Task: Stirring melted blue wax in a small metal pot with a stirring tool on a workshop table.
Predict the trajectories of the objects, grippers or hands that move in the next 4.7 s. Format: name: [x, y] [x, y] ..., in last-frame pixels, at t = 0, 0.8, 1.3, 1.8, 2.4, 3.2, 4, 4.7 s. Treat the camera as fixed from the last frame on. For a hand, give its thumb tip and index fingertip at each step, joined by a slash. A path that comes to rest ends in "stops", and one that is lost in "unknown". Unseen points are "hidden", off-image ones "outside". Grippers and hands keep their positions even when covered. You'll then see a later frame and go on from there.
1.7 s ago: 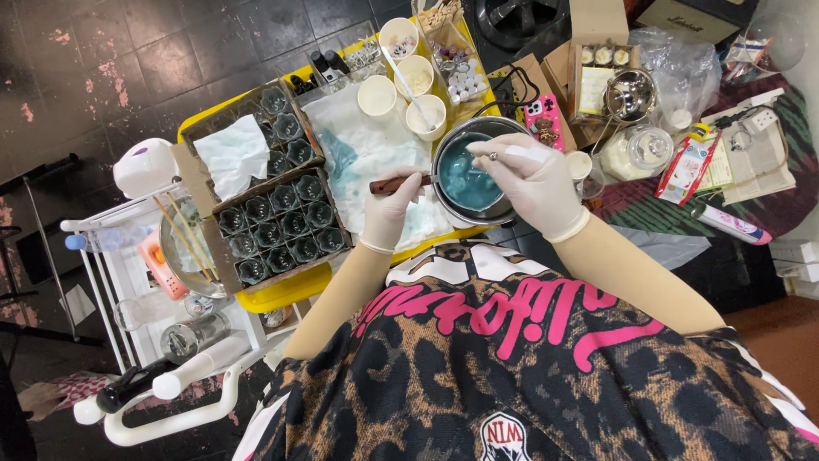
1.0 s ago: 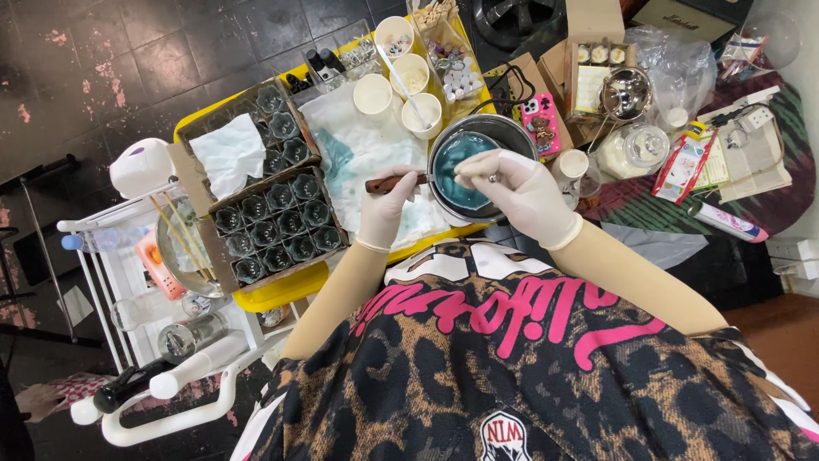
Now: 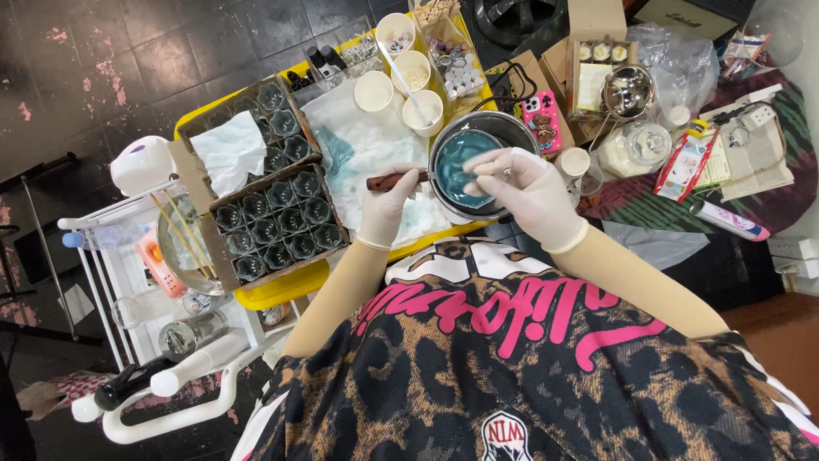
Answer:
thin metal stirring tool: [496, 173] [497, 181] [485, 150] [509, 153] [481, 157] [479, 163] [487, 172] [504, 153]
right hand: [486, 179]/[484, 175] [488, 188]/[497, 187] [484, 155]/[468, 136] [507, 165]/[495, 148] [479, 160]/[469, 145] [472, 180]/[457, 159] [480, 184]/[466, 175] [500, 165]/[498, 151]

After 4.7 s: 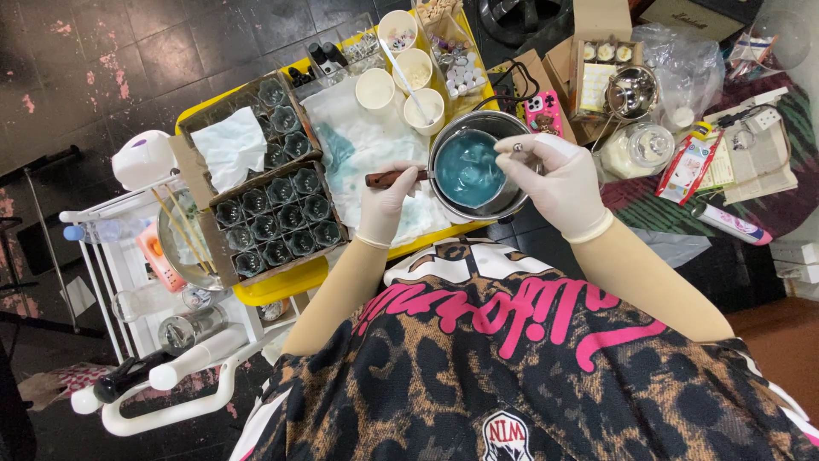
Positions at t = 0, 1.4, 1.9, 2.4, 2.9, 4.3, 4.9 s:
thin metal stirring tool: [508, 152] [493, 179] [504, 158] [505, 164] [506, 156] [498, 166] [494, 169]
right hand: [504, 164]/[502, 150] [479, 188]/[481, 182] [493, 157]/[496, 150] [491, 176]/[492, 170] [493, 158]/[492, 152] [492, 177]/[498, 170] [492, 171]/[487, 166]

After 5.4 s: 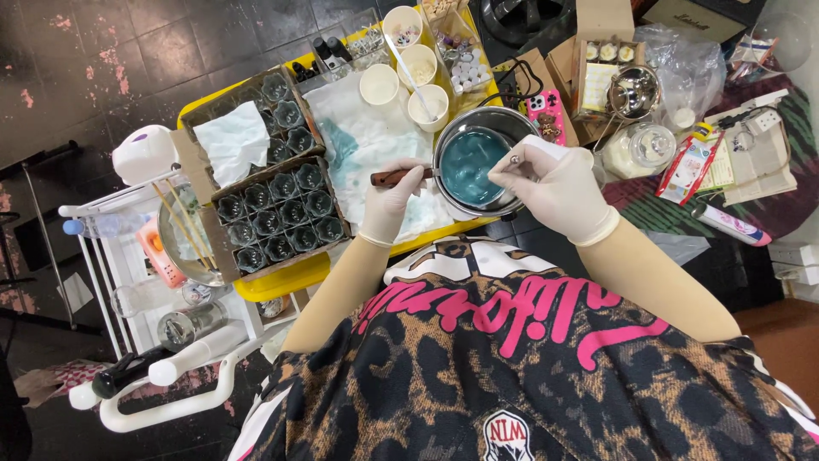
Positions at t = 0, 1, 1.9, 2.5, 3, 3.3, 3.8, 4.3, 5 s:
thin metal stirring tool: [507, 164] [511, 160] [511, 152] [490, 172] [504, 146] [507, 167] [484, 167] [503, 150] [488, 171]
right hand: [497, 178]/[504, 172] [504, 169]/[508, 165] [503, 155]/[501, 147] [476, 179]/[473, 172] [496, 150]/[499, 146] [499, 175]/[506, 172] [473, 174]/[470, 164] [498, 156]/[502, 152] [477, 176]/[477, 168]

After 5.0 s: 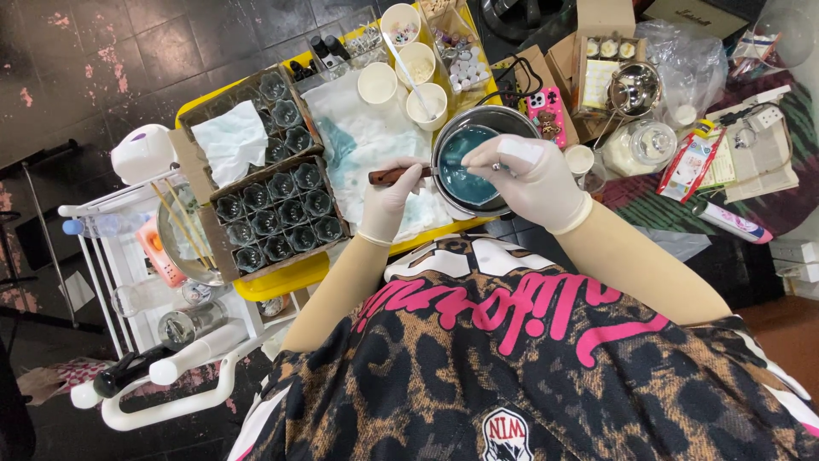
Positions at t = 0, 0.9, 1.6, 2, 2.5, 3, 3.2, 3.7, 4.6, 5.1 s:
thin metal stirring tool: [486, 166] [494, 182] [518, 156] [501, 175] [491, 161] [495, 175] [489, 183] [511, 163] [502, 160] [498, 183]
right hand: [476, 172]/[475, 164] [482, 188]/[479, 182] [518, 156]/[512, 147] [495, 188]/[496, 183] [482, 164]/[480, 156] [485, 189]/[492, 183] [476, 190]/[479, 183] [503, 163]/[510, 161] [496, 161]/[498, 155] [484, 192]/[486, 187]

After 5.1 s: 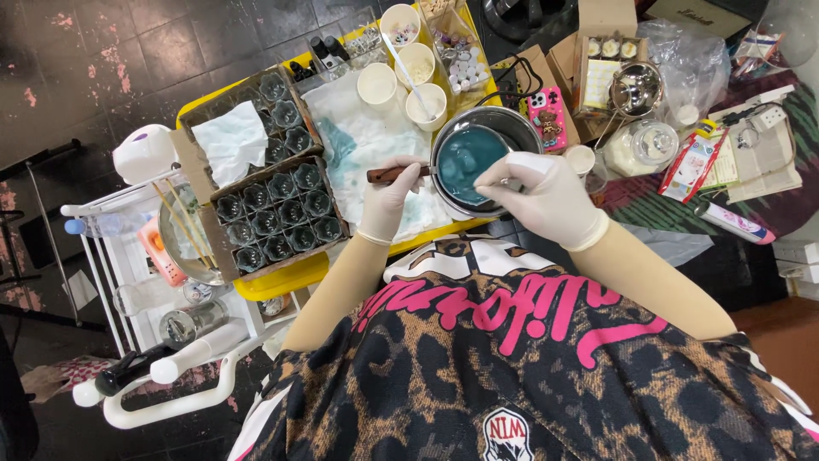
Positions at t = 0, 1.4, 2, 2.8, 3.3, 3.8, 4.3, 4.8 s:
thin metal stirring tool: [496, 183] [503, 167] [492, 172] [495, 175] [509, 162] [499, 176] [515, 171] [496, 184]
right hand: [483, 192]/[485, 187] [503, 164]/[501, 160] [476, 177]/[482, 171] [479, 182]/[483, 176] [499, 166]/[508, 162] [486, 175]/[489, 170] [504, 171]/[512, 171] [483, 185]/[489, 177]

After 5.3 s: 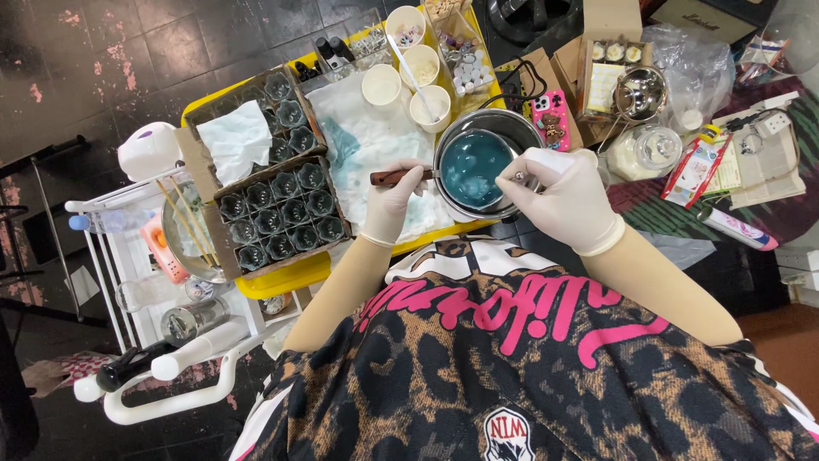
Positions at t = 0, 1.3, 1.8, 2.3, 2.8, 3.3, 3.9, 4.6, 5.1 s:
thin metal stirring tool: [511, 179] [516, 177] [509, 155] [531, 161] [505, 187] [522, 144] [489, 186] [528, 156] [498, 156]
right hand: [501, 181]/[508, 181] [501, 184]/[507, 186] [495, 156]/[498, 148] [521, 169]/[526, 162] [489, 196]/[492, 194] [508, 145]/[508, 144] [476, 198]/[473, 191] [520, 164]/[523, 163] [480, 164]/[482, 158]

